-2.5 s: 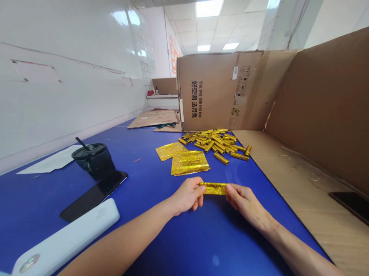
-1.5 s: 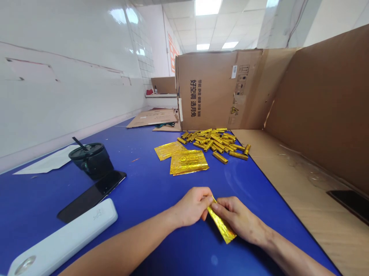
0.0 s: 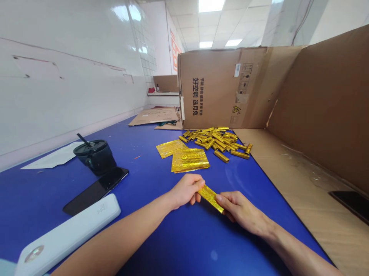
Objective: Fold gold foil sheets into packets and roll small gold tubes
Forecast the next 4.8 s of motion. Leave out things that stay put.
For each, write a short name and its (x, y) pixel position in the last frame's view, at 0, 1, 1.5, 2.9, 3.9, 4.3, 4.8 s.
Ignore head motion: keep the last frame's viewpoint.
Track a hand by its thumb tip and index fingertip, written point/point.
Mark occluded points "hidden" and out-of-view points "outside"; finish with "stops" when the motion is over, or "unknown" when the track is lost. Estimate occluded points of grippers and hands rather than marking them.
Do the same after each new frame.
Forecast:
folded gold foil strip: (211, 198) (223, 206) (216, 206) (211, 191) (210, 196) stops
left hand: (208, 183)/(202, 191) (222, 217)/(215, 219) (222, 203)/(219, 201) (202, 188)/(203, 189) (199, 191)/(200, 192) (208, 211)/(205, 201) (200, 196)/(203, 200)
right hand: (216, 195)/(224, 212) (225, 183)/(234, 196) (218, 195)/(220, 212) (223, 192)/(220, 194) (223, 204)/(219, 205) (221, 204)/(217, 207) (223, 197)/(221, 202)

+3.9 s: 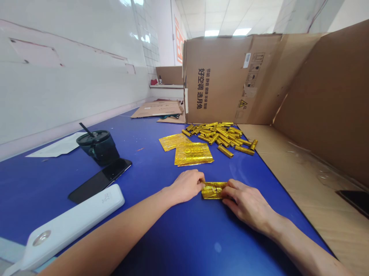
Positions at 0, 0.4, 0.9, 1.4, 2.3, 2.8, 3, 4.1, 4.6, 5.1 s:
folded gold foil strip: (214, 190) (215, 190) (215, 188) (214, 189) (214, 190) (214, 188) (214, 192) (207, 201) (205, 204) (204, 204)
left hand: (203, 184)/(204, 186) (212, 205)/(209, 195) (203, 189)/(206, 193) (202, 186)/(206, 188) (201, 188)/(205, 188) (204, 190)/(204, 192) (203, 191)/(202, 194) (206, 189)/(206, 192) (205, 194)/(208, 195) (205, 194)/(211, 195)
right hand: (227, 198)/(222, 199) (225, 198)/(220, 201) (227, 191)/(225, 196) (228, 192)/(224, 195) (224, 197)/(221, 200) (223, 194)/(221, 199) (226, 189)/(223, 195) (217, 212)/(217, 225) (211, 213)/(206, 219) (212, 206)/(211, 213)

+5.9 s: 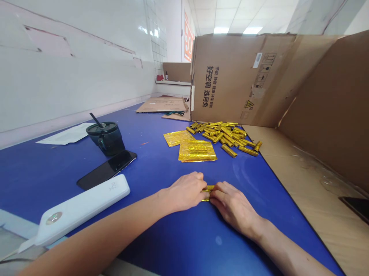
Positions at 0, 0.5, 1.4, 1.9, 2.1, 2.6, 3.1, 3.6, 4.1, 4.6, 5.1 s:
left hand: (207, 193)/(203, 195) (203, 195)/(199, 201) (201, 196)/(202, 199) (207, 211)/(210, 194) (211, 215)/(208, 195) (206, 208)/(205, 197) (203, 197)/(201, 200) (205, 204)/(204, 200) (202, 192)/(203, 195) (205, 202)/(207, 196) (216, 230)/(206, 189)
right hand: (213, 198)/(211, 202) (216, 193)/(212, 198) (220, 190)/(214, 193) (217, 199)/(204, 186) (214, 202)/(205, 186) (224, 200)/(215, 191) (222, 195)/(220, 200) (222, 198)/(219, 201) (221, 189)/(220, 194) (220, 189)/(215, 193) (213, 210)/(212, 188)

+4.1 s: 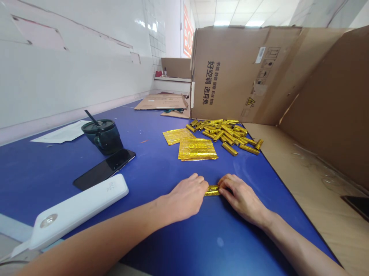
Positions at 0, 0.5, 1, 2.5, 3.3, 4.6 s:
folded gold foil strip: (212, 190) (213, 190) (209, 189) (215, 194) (215, 196) (217, 199)
left hand: (202, 192)/(203, 195) (206, 202)/(208, 195) (217, 231)/(207, 189) (215, 220)/(221, 211) (219, 226)/(220, 212) (223, 243)/(220, 211)
right hand: (222, 188)/(221, 193) (220, 189)/(215, 193) (214, 210)/(212, 188) (219, 195)/(213, 185) (218, 183)/(215, 172) (213, 181)/(216, 165)

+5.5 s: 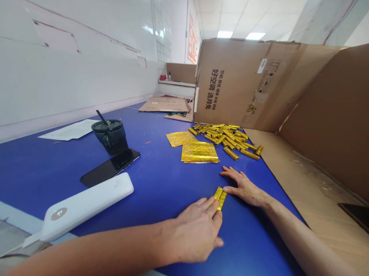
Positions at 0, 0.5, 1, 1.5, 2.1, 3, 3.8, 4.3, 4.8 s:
folded gold foil strip: (219, 200) (218, 200) (218, 201) (217, 201) (217, 200) (212, 191) (214, 191) (210, 190) (215, 192)
left hand: (225, 244)/(221, 213) (224, 244)/(221, 213) (224, 243)/(222, 213) (229, 265)/(222, 222) outside/(222, 224) (209, 204)/(208, 195) (217, 231)/(209, 191) (222, 235)/(211, 190) (224, 233)/(212, 190)

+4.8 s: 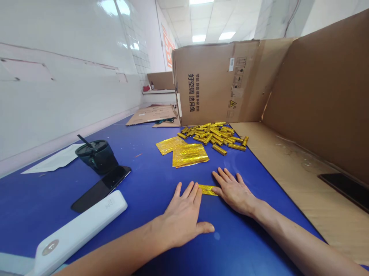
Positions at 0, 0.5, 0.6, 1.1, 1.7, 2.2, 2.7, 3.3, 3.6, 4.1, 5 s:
left hand: (217, 227)/(204, 189) (216, 224)/(207, 185) (210, 223)/(204, 187) (220, 250)/(207, 198) unknown
right hand: (214, 187)/(213, 173) (214, 187)/(214, 173) (214, 187)/(214, 173) (208, 187)/(212, 169) (213, 179)/(216, 167) unknown

